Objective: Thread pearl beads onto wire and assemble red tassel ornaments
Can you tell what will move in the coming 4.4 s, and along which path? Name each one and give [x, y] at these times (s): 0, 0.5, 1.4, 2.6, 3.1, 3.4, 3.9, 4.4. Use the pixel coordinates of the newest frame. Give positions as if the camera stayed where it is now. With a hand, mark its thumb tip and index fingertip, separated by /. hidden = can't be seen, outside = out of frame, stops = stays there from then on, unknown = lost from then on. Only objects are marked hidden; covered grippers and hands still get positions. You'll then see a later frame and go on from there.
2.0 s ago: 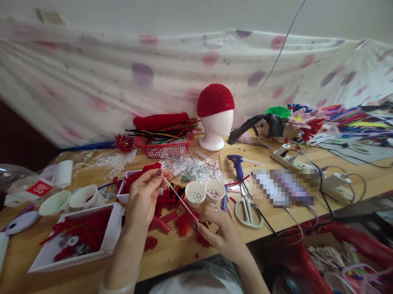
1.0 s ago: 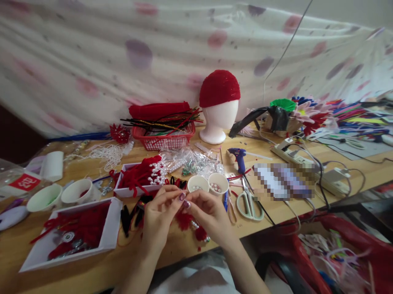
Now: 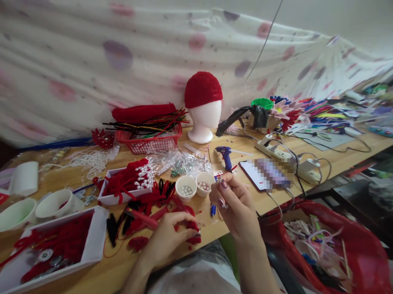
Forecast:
thin white beading wire: [219, 181] [216, 188] [191, 204] hidden hidden hidden [187, 215] hidden
left hand: [196, 230]/[201, 226] [194, 230]/[198, 214] [178, 191]/[184, 191] outside [51, 209]/[69, 209] [103, 199]/[119, 189] [122, 179]/[129, 179] [166, 148]/[171, 148]
right hand: [220, 181]/[219, 186] [219, 187]/[214, 191] [199, 216]/[195, 223] unknown

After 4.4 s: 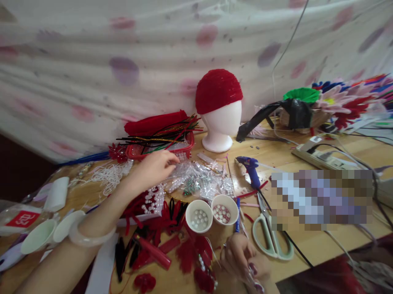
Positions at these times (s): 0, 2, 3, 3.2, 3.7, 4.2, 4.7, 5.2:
thin white beading wire: hidden [231, 266] [291, 275] [289, 272] [286, 271] [282, 269] [235, 245] [238, 241]
left hand: [173, 167]/[180, 166] [190, 252]/[184, 239] [192, 260]/[195, 256] [198, 265]/[203, 263] [198, 270]/[199, 255] [195, 266]/[196, 269] [162, 176]/[165, 171] [198, 182]/[202, 183]
right hand: [251, 269]/[245, 270] [236, 269]/[228, 268] [292, 258]/[300, 251] [289, 257]/[299, 249] [287, 253]/[297, 250] [281, 247]/[286, 246] [243, 241]/[238, 247] [244, 241]/[236, 248]

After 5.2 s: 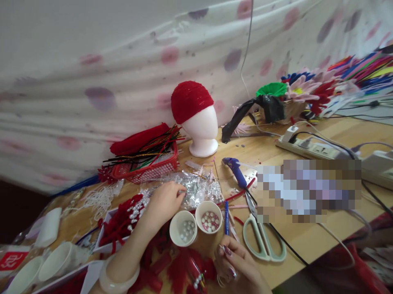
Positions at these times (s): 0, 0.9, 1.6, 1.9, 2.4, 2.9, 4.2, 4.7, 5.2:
thin white beading wire: [221, 247] [221, 249] [221, 248] [220, 249] [220, 249] [219, 249] hidden outside outside
small pearl bead: hidden hidden hidden hidden hidden hidden [144, 290] [148, 291] [152, 292]
left hand: [180, 191]/[187, 191] [207, 184]/[216, 181] [205, 188]/[221, 192] [210, 193]/[228, 193] [214, 190]/[220, 196] [217, 192]/[216, 196] [139, 293]/[153, 284] [141, 289]/[156, 285] [146, 293]/[158, 282]

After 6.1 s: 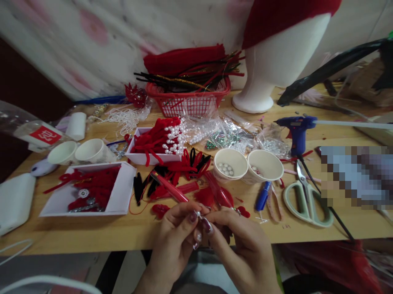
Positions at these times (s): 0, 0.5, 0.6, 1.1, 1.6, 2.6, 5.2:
thin white beading wire: [200, 217] [201, 223] [202, 223] [206, 226] [227, 235] [284, 202] [253, 181]
left hand: [200, 214]/[197, 210] [199, 220]/[198, 218] [200, 219]/[200, 219] [204, 224]/[204, 224] [233, 234]/[223, 239] unknown
right hand: [205, 225]/[197, 230] [208, 231]/[197, 228] [208, 230]/[197, 228] [212, 230]/[198, 227] [232, 237]/[215, 241] [264, 214]/[258, 210] outside

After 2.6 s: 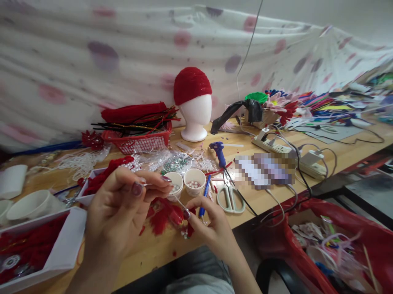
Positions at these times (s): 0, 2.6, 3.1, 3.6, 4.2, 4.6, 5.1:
thin white beading wire: [175, 197] [161, 189] [154, 225] [169, 199] [216, 179] [214, 180] [207, 181]
left hand: [148, 184]/[145, 186] [157, 185]/[148, 196] [149, 226]/[148, 227] [162, 171]/[171, 175] [153, 155]/[159, 153] [170, 160]/[177, 164] [179, 170]/[187, 173]
right hand: [190, 213]/[185, 211] [272, 161]/[269, 162] [138, 258]/[142, 217] [176, 203]/[171, 218] [220, 182]/[211, 191] [217, 181]/[208, 191] [211, 181]/[203, 189]

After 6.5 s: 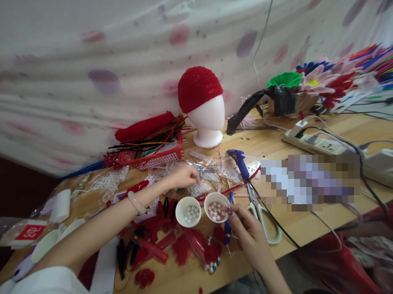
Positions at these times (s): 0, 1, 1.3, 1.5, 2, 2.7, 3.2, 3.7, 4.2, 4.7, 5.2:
thin white beading wire: [225, 207] [225, 217] [199, 234] [170, 247] [163, 240] [164, 239] [166, 243] [167, 249] [168, 246] stops
small pearl bead: hidden hidden hidden [156, 235] [160, 235] [161, 231] [163, 239] [166, 245] [165, 245] hidden hidden
left hand: [192, 180]/[198, 183] [186, 178]/[189, 181] [166, 192]/[171, 196] [156, 239]/[163, 232] [159, 237]/[167, 231] [161, 231]/[168, 229] [163, 238]/[170, 235] [164, 243]/[174, 239] [163, 244]/[170, 236] [165, 244]/[166, 243] [164, 240]/[169, 245]
right hand: [228, 211]/[222, 216] [230, 220]/[222, 222] [202, 246]/[191, 244] [175, 261]/[166, 266] [167, 251]/[158, 257] [167, 250]/[158, 253] [171, 257]/[163, 266] [171, 261]/[162, 272] [173, 253]/[163, 259] [173, 255]/[162, 253] [173, 256]/[161, 258]

